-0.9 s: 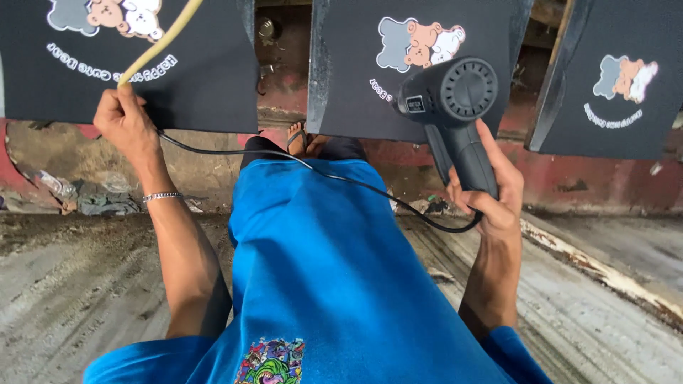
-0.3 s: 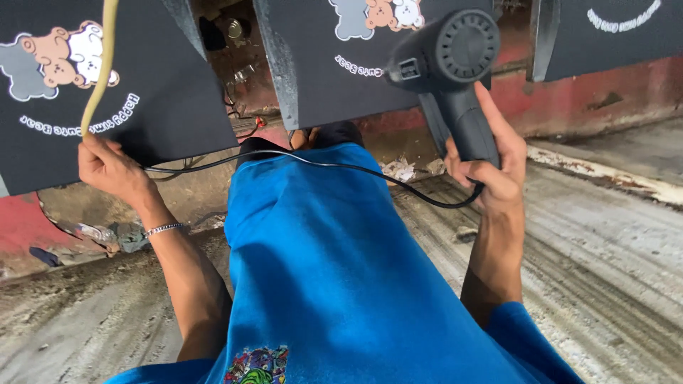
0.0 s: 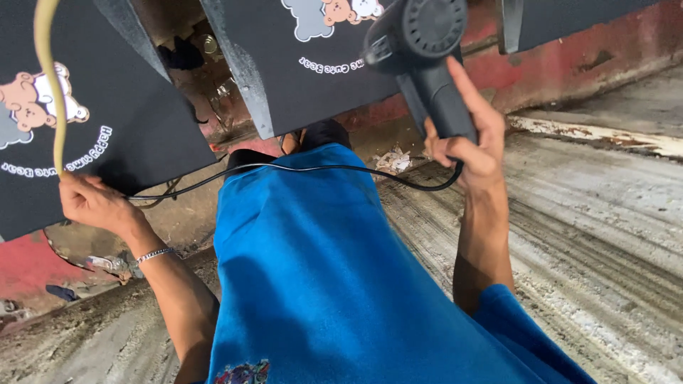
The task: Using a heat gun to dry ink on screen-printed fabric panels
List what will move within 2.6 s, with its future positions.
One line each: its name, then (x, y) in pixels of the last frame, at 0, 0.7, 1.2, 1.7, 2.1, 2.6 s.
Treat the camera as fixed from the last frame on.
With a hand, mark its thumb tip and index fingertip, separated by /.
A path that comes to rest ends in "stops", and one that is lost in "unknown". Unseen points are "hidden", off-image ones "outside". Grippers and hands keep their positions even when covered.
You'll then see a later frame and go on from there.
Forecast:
black heat gun: (429, 55) (453, 47) (393, 71) (411, 60) (356, 25) (335, 11)
yellow and black power cord: (61, 173) (63, 169) (64, 172) (74, 171) stops
left hand: (60, 178)/(97, 187) (60, 173)/(99, 184) (62, 175)/(101, 182) (69, 175)/(105, 183) (74, 171)/(109, 182) (76, 170)/(110, 182)
right hand: (441, 151)/(448, 60) (473, 130)/(483, 38) (428, 155)/(421, 73) (437, 151)/(435, 61) (393, 114)/(377, 14) (384, 102)/(363, 4)

